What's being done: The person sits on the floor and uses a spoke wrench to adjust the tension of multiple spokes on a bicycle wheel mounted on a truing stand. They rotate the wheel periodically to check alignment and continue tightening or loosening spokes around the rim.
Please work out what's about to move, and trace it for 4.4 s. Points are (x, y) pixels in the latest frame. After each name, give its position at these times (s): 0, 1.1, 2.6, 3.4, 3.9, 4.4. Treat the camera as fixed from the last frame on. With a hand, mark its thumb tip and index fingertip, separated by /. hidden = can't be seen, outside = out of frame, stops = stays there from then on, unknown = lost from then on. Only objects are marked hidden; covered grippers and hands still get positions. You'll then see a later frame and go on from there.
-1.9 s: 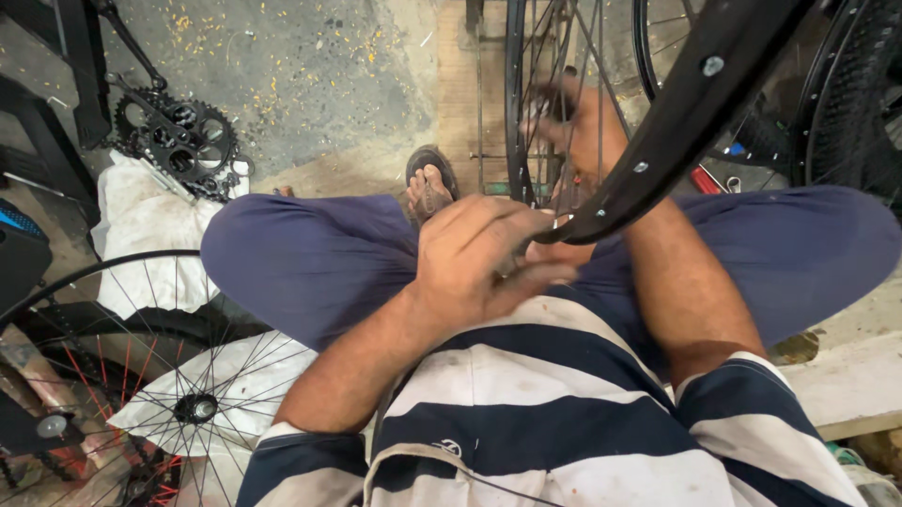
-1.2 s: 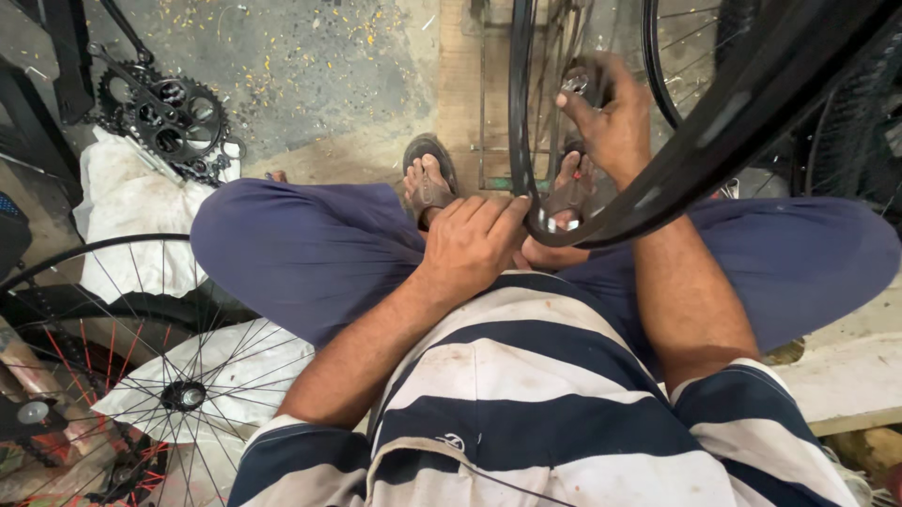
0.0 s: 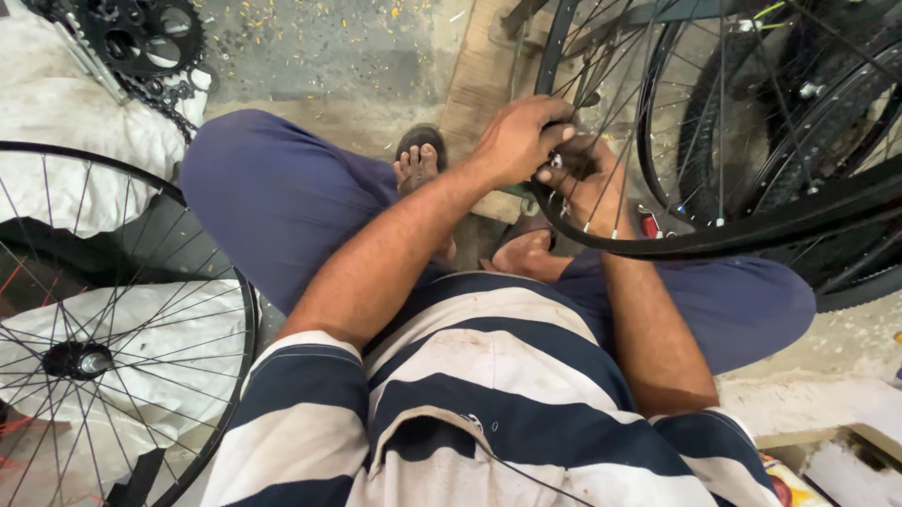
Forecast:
black spoked bicycle wheel: (712, 85) (732, 52) (713, 91) outside (701, 84) (700, 101)
small metal spoke wrench: (555, 161) hidden (558, 176) (578, 196) (558, 187) (554, 174)
left hand: (565, 133)/(565, 120) (562, 155)/(554, 130) (555, 196)/(573, 167) (563, 197)/(594, 179) (555, 133)/(551, 114) (565, 141)/(568, 128)
right hand: (546, 174)/(561, 148) (541, 208)/(559, 190) (594, 243)/(607, 225) (601, 236)/(609, 222) (564, 201)/(561, 170) (555, 178)/(563, 152)

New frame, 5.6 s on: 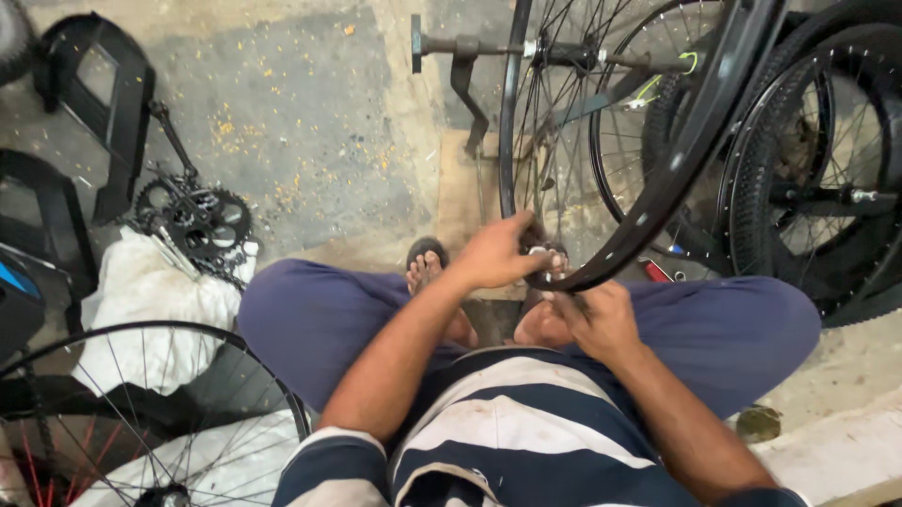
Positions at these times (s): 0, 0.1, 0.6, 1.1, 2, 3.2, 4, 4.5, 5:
black spoked bicycle wheel: (613, 99) (618, 97) (610, 113) (628, 149) (616, 172) (600, 191) (623, 168) (628, 86) (618, 25)
small metal spoke wrench: (541, 258) (550, 263) (543, 261) (540, 245) (541, 219) (569, 247) (548, 236) (546, 234) (537, 230)
left hand: (558, 262)/(555, 239) (544, 267)/(562, 242) (528, 231)/(523, 216) (537, 221)/(535, 206) (580, 282)/(569, 240) (531, 308)/(536, 277) (527, 212)/(520, 196) (543, 229)/(544, 208) (542, 233)/(525, 209)
right hand: (552, 293)/(551, 281) (570, 299)/(570, 287) (540, 262)/(537, 238) (544, 254)/(540, 229) (545, 223)/(548, 209) (558, 245)/(555, 239) (553, 244)/(547, 222) (539, 246)/(548, 233) (536, 268)/(541, 259)

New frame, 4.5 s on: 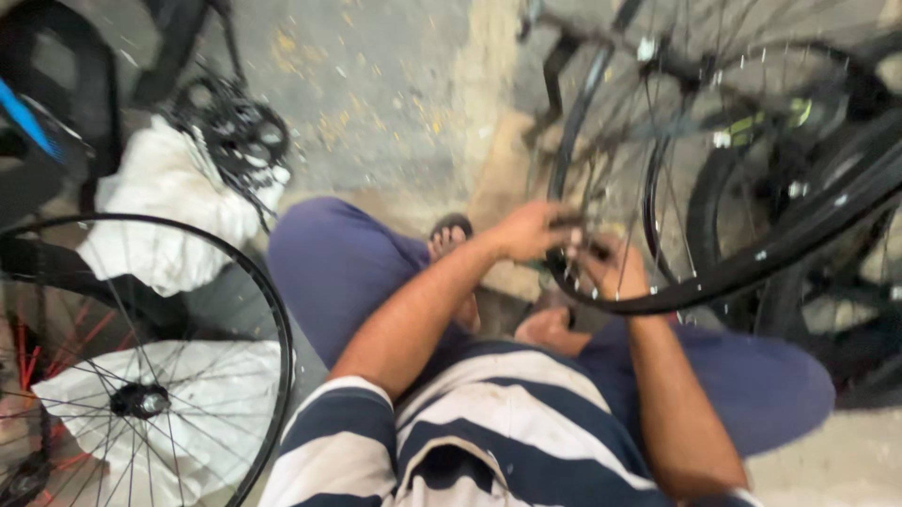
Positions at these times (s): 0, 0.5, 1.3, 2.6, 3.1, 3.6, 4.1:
black spoked bicycle wheel: (712, 120) (723, 53) (692, 191) (715, 112) (710, 71) (706, 114) (693, 183)
small metal spoke wrench: (578, 245) (571, 238) (558, 226) hidden (567, 259) (579, 274) (584, 264)
left hand: (578, 239)/(583, 219) (574, 243)/(563, 214) (563, 244)/(570, 224) (574, 269)/(563, 237) (583, 273)/(579, 256) (573, 285)/(595, 270) (569, 221)/(570, 201)
right hand: (568, 255)/(579, 244) (557, 275)/(565, 268) (609, 324)/(615, 314) (582, 307)/(582, 296) (586, 307)/(586, 292) (595, 322)/(597, 305) (581, 273)/(583, 248)

